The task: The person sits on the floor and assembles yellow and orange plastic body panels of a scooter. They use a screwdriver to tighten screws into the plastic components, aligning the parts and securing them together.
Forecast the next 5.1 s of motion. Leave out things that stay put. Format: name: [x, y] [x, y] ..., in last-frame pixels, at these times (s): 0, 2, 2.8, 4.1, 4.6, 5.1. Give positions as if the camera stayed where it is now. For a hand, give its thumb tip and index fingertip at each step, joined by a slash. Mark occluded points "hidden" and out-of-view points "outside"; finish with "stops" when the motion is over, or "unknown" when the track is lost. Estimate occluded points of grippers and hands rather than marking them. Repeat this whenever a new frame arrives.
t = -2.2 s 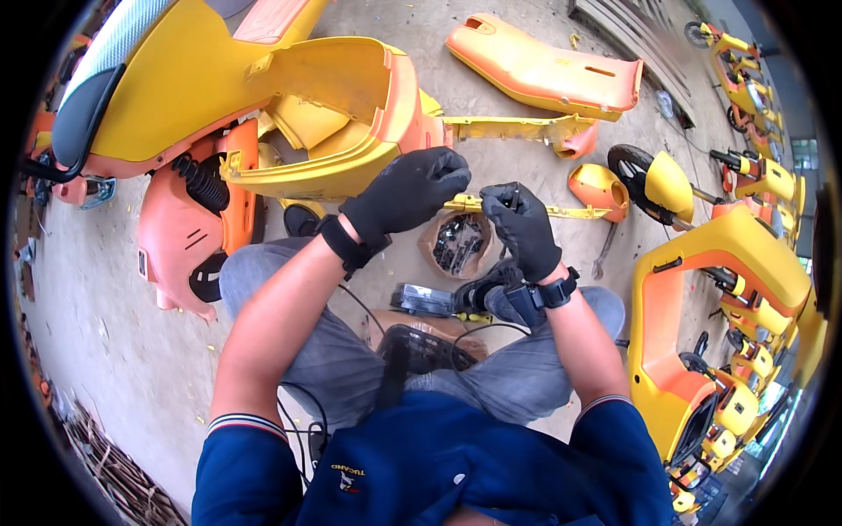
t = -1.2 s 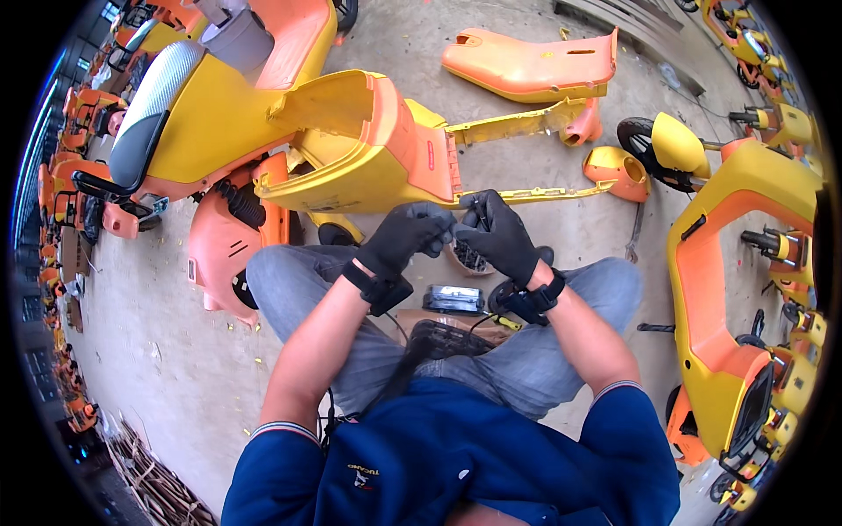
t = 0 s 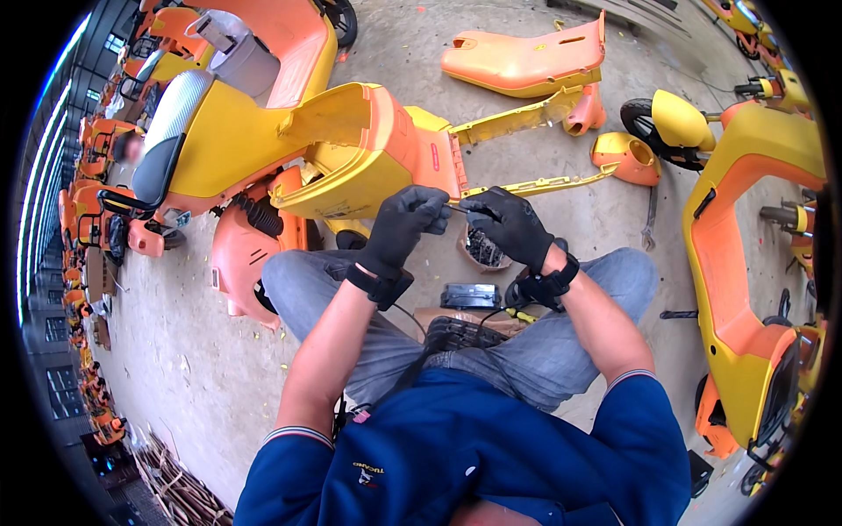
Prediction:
yellow and orange scooter body shell: [388, 160] [388, 160] [397, 155] [392, 178] [402, 176] [404, 174]
black-handled screwdriver: [466, 210] [471, 202] [492, 179] [490, 176] [494, 175] [499, 172]
left hand: [437, 199]/[444, 200] [450, 181]/[455, 175] [378, 137]/[374, 129] [376, 185]/[371, 167] [384, 157]/[385, 156] [396, 182]/[391, 185]
right hand: [477, 221]/[469, 205] [476, 223]/[471, 209] [491, 209]/[490, 203] [485, 202]/[487, 202] [490, 203]/[489, 201] [493, 201]/[494, 201]

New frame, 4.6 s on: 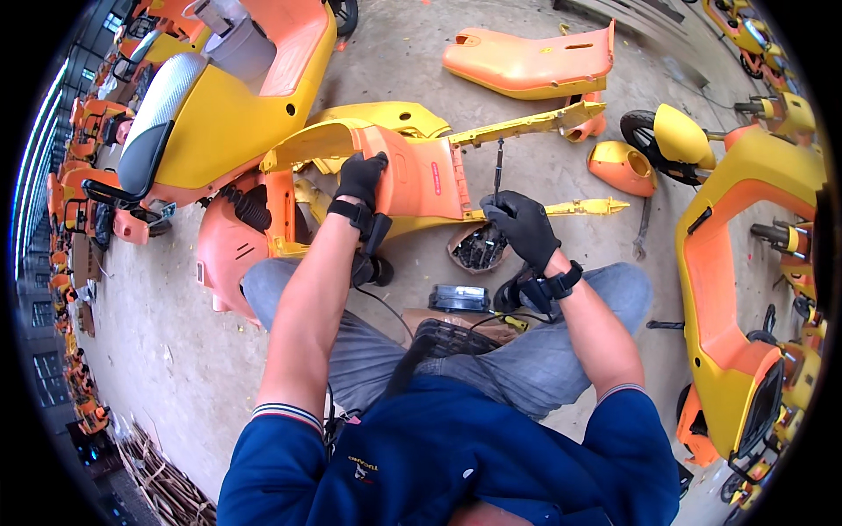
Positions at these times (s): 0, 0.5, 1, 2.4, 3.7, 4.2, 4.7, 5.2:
yellow and orange scooter body shell: [399, 174] [402, 173] [402, 192] [377, 197] [398, 181] stops
black-handled screwdriver: [497, 181] [502, 179] [507, 184] [499, 207] [503, 185] [504, 181] [507, 179] [513, 178]
left hand: [382, 153]/[382, 152] [393, 181]/[387, 184] [391, 188]/[395, 194] [381, 167]/[392, 157] [408, 213]/[418, 200] [409, 219]/[418, 203] [411, 224]/[421, 212] [413, 225]/[422, 214]
right hand: [491, 210]/[490, 207] [494, 208]/[495, 207] [496, 205]/[493, 205] [486, 227]/[481, 226] [499, 196]/[489, 197] [502, 189]/[491, 190] [504, 186]/[492, 185] [506, 199]/[498, 187]

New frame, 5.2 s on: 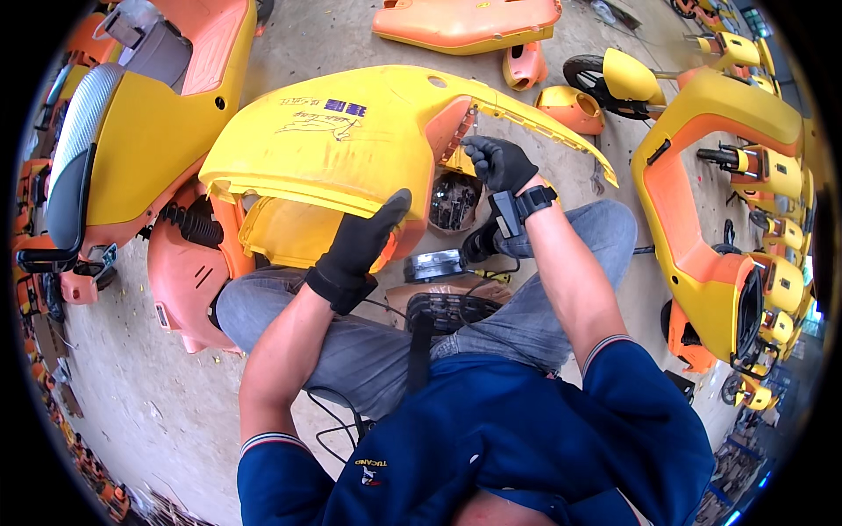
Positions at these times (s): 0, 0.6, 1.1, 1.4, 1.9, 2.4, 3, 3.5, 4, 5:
black-handled screwdriver: [478, 133] [479, 129] [486, 124] [490, 120] [504, 123] [490, 122] [502, 121] [492, 129] [497, 134] [494, 126]
left hand: [401, 199]/[404, 185] [402, 201]/[405, 187] [407, 202]/[409, 186] [409, 201]/[411, 186] [413, 203]/[412, 184] [414, 203]/[412, 179] [419, 205]/[417, 180] [419, 201]/[420, 184] [420, 201]/[423, 191] [421, 200]/[425, 196]
right hand: [474, 156]/[463, 145] [485, 158]/[472, 145] [487, 133]/[488, 132] [494, 127]/[499, 123] [508, 129]/[515, 126] [490, 127]/[503, 131] [509, 123]/[512, 123] [493, 133]/[493, 148] [500, 146]/[512, 146] [495, 122]/[495, 141]

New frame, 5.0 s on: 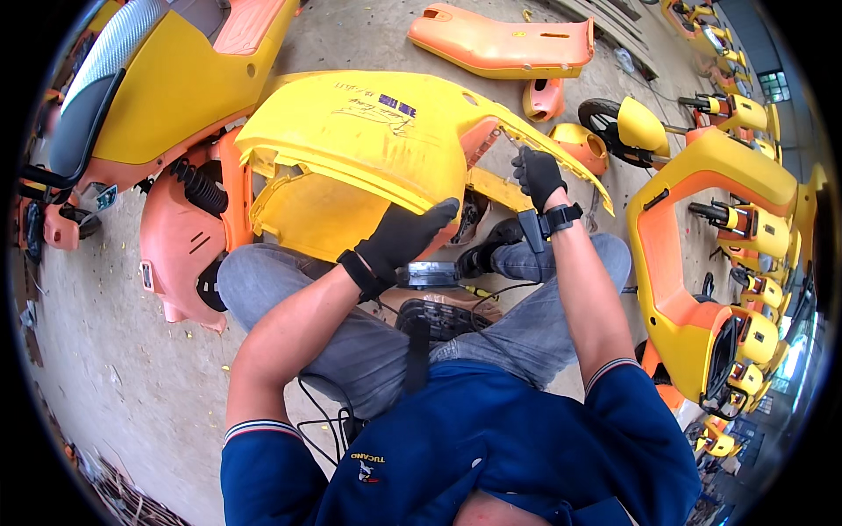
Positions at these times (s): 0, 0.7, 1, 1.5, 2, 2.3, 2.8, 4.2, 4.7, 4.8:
right hand: [520, 147]/[515, 165] [529, 158]/[534, 154] [526, 153]/[535, 162] [526, 151]/[530, 149] [527, 160]/[536, 163] [518, 149]/[505, 162] [506, 150]/[508, 165] [507, 153]/[518, 163] [518, 149]/[508, 154] [515, 148]/[506, 154]

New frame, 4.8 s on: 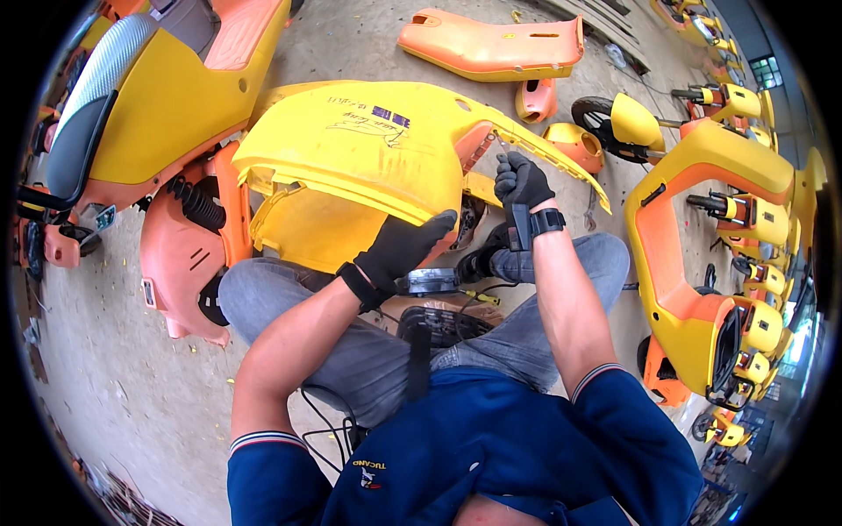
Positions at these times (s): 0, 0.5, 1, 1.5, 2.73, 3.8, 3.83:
yellow and orange scooter body shell: [407, 160] [410, 161] [407, 160] [412, 159] [408, 142] [399, 138] [399, 139]
left hand: [449, 222]/[446, 204] [450, 226]/[449, 207] [449, 224]/[446, 206] [444, 217]/[442, 212] [387, 158]/[391, 151] [394, 162]/[392, 156] [394, 162]/[392, 156]
right hand: [509, 152]/[501, 158] [502, 160]/[504, 171] [500, 152]/[489, 164] [500, 139]/[490, 146] [447, 204]/[447, 198] [447, 194]/[445, 200] [446, 194]/[444, 201]

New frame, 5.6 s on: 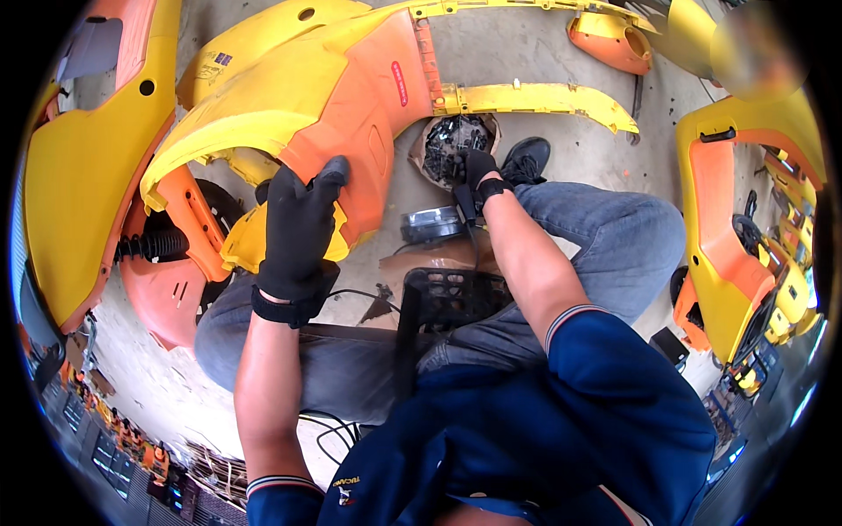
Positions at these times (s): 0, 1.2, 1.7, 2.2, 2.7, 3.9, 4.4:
left hand: [340, 168]/[339, 162] [345, 173]/[344, 161] [348, 170]/[346, 155] [349, 170]/[346, 158] [351, 172]/[348, 159] [356, 168]/[352, 157] [347, 195]/[355, 170]
right hand: [458, 169]/[458, 164] [461, 155]/[460, 152] [449, 156]/[446, 155] [438, 156]/[434, 155] [440, 147]/[435, 142] [442, 150]/[447, 149] [433, 155]/[440, 150]

